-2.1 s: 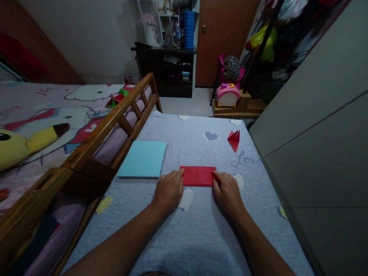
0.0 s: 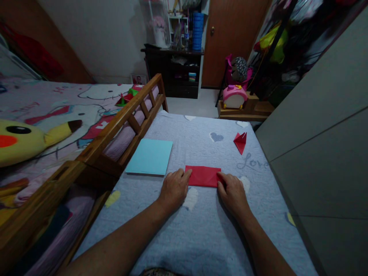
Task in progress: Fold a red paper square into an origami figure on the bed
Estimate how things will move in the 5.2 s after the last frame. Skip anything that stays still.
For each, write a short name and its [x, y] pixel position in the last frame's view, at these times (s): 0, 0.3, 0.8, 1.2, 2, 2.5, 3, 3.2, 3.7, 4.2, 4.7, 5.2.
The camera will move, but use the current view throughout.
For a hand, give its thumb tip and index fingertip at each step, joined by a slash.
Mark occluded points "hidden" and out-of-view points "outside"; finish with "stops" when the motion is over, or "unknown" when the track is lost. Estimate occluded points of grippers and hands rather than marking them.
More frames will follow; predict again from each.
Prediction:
left hand: [186, 180]/[191, 171] [186, 179]/[191, 171] [187, 179]/[191, 171] [187, 179]/[192, 172] [194, 187]/[198, 182] [187, 192]/[196, 186] [182, 193]/[184, 191] [181, 192]/[184, 191] [180, 192]/[184, 191] [180, 192]/[184, 191] [184, 193]/[186, 191] [183, 193]/[184, 193]
right hand: [220, 182]/[217, 174] [220, 182]/[217, 174] [220, 182]/[217, 174] [220, 181]/[217, 174] [211, 183]/[208, 182] [199, 182]/[207, 177] [196, 182]/[207, 172] [203, 182]/[210, 166] [223, 182]/[228, 167] [228, 182]/[232, 165] [193, 183]/[208, 166] [213, 183]/[221, 165]

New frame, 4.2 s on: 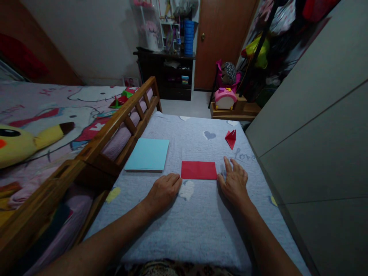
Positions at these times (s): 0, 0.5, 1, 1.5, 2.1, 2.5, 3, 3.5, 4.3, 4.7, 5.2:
left hand: [178, 185]/[181, 184] [181, 186]/[183, 184] [180, 186]/[182, 186] [182, 182]/[184, 174] [191, 181]/[186, 155] [192, 180]/[194, 171] [191, 175]/[183, 155] [184, 177]/[186, 155] [187, 173]/[191, 165] [186, 168]/[185, 157] [182, 165]/[184, 164]
right hand: [220, 173]/[224, 158] [189, 176]/[202, 160] [208, 175]/[214, 159] [219, 174]/[220, 161] [200, 169]/[199, 161] [205, 169]/[200, 167] [218, 174]/[215, 175] [215, 176]/[211, 175] [216, 170]/[217, 164] [219, 167]/[221, 158] [224, 168]/[222, 167]

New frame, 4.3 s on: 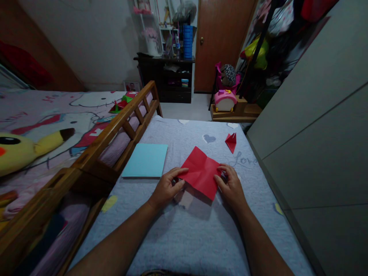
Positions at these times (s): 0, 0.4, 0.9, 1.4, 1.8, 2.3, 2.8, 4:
red origami paper square: [201, 173] [203, 176] [202, 179] [196, 183] [196, 185] [196, 175] stops
left hand: [185, 180]/[189, 171] [184, 174]/[183, 163] [179, 172]/[182, 171] [178, 180]/[185, 178] [185, 186]/[189, 184] [180, 183]/[183, 182] [181, 179]/[185, 166] [196, 197]/[197, 180]
right hand: [216, 176]/[217, 170] [218, 173]/[221, 163] [224, 174]/[222, 173] [215, 184]/[206, 180] [210, 190]/[199, 180] [211, 183]/[207, 185] [210, 176]/[209, 177] [211, 176]/[208, 172]

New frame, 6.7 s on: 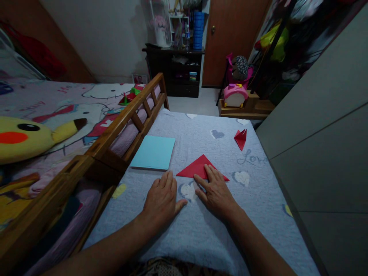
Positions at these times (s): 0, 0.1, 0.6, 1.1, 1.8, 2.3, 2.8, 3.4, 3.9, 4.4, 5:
left hand: [185, 197]/[177, 180] [186, 193]/[183, 179] [189, 191]/[187, 182] [185, 190]/[182, 183] [184, 188]/[181, 182] [189, 189]/[190, 180] [182, 189]/[179, 184] [182, 186]/[180, 183] [192, 178]/[194, 158] [192, 174]/[193, 157] [190, 167]/[184, 149]
right hand: [196, 190]/[194, 176] [195, 191]/[193, 176] [195, 193]/[192, 177] [217, 193]/[214, 179] [234, 196]/[230, 182] [196, 189]/[190, 177] [209, 192]/[205, 179] [228, 184]/[226, 179] [217, 177]/[217, 172] [223, 170]/[228, 172] [225, 172]/[226, 161]

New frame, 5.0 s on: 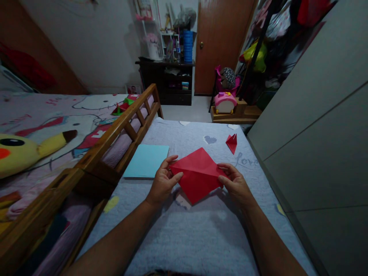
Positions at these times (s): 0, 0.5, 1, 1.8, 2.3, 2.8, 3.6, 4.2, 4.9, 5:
red origami paper square: [198, 175] [195, 177] [195, 177] [197, 176] [199, 179] [199, 185] [197, 186] [199, 188] stops
left hand: [184, 173]/[178, 156] [186, 177]/[177, 155] [186, 175]/[177, 157] [187, 177]/[183, 160] [186, 178]/[186, 163] [187, 181]/[189, 178] [191, 179]/[194, 178] [197, 180]/[199, 180] stops
right hand: [218, 176]/[219, 165] [206, 181]/[200, 173] [199, 185]/[194, 179] [216, 181]/[212, 172] [215, 178]/[212, 178] [213, 181]/[211, 178] [208, 180]/[206, 180] [206, 180]/[204, 182] [204, 182]/[201, 183] [204, 182]/[202, 183]

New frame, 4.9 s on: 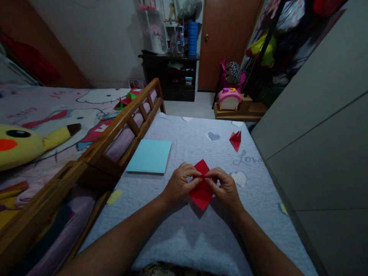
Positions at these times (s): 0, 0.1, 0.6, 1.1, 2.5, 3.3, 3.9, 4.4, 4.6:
red origami paper square: [202, 186] [201, 186] [201, 187] [197, 186] [194, 178] [194, 177] [194, 179] [196, 190] [196, 188]
left hand: [201, 179]/[203, 179] [201, 178]/[203, 179] [201, 179]/[201, 182] [198, 177]/[198, 178] [197, 169]/[195, 171] [197, 169]/[195, 171] [199, 172]/[196, 172] [201, 181]/[199, 182] [201, 179]/[198, 180]
right hand: [207, 179]/[204, 180] [207, 179]/[205, 180] [207, 179]/[205, 181] [211, 178]/[208, 173] [199, 191]/[195, 176] [200, 181]/[197, 179] [210, 174]/[206, 168] [202, 179]/[200, 180] [200, 176]/[198, 176]

